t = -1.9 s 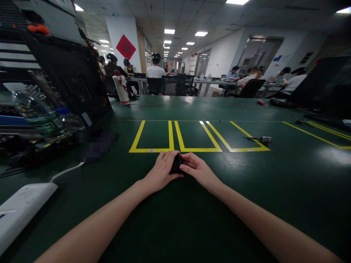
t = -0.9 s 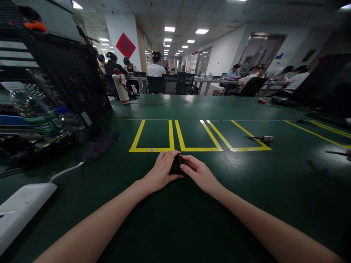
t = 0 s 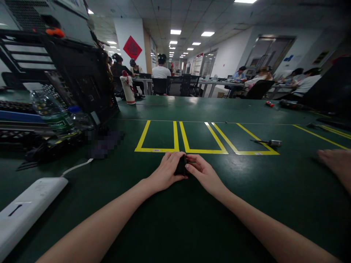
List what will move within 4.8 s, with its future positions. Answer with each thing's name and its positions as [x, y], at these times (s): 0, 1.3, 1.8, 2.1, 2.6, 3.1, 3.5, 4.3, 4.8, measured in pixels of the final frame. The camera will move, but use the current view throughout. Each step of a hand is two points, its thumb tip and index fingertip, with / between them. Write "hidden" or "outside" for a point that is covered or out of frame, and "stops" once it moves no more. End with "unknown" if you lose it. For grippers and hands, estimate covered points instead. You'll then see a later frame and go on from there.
black cylindrical housing: [180, 166] [183, 165] [181, 163] [180, 161] [179, 159] [177, 160] [181, 159] stops
black round ring piece: [185, 165] [187, 164] [185, 162] [184, 160] [183, 158] [183, 160] stops

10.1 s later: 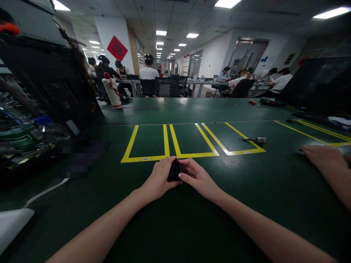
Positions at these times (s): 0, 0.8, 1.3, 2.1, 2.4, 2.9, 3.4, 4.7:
black cylindrical housing: [173, 171] [171, 174] [171, 174] [171, 174] [171, 173] [171, 172] [158, 166] hidden
black round ring piece: [179, 170] [176, 173] [176, 173] [176, 172] [178, 173] [179, 172] [185, 170] [68, 260]
left hand: [180, 181]/[180, 160] [177, 184]/[178, 162] [179, 184]/[178, 162] [177, 183]/[177, 162] [177, 183]/[177, 161] [176, 182]/[175, 161] [165, 175]/[161, 157] unknown
right hand: [181, 175]/[178, 163] [179, 178]/[176, 165] [180, 178]/[177, 167] [181, 178]/[177, 166] [181, 181]/[175, 166] [182, 181]/[177, 168] [182, 178]/[183, 159] outside/[68, 241]

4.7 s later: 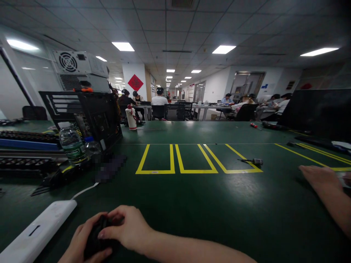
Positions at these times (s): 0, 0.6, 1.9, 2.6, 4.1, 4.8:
black round ring piece: [106, 230] [178, 181] stops
right hand: [95, 241]/[105, 220] [179, 180]/[176, 175] [178, 185]/[176, 177] [178, 181]/[177, 176] [179, 183]/[177, 176] [179, 180]/[177, 176]

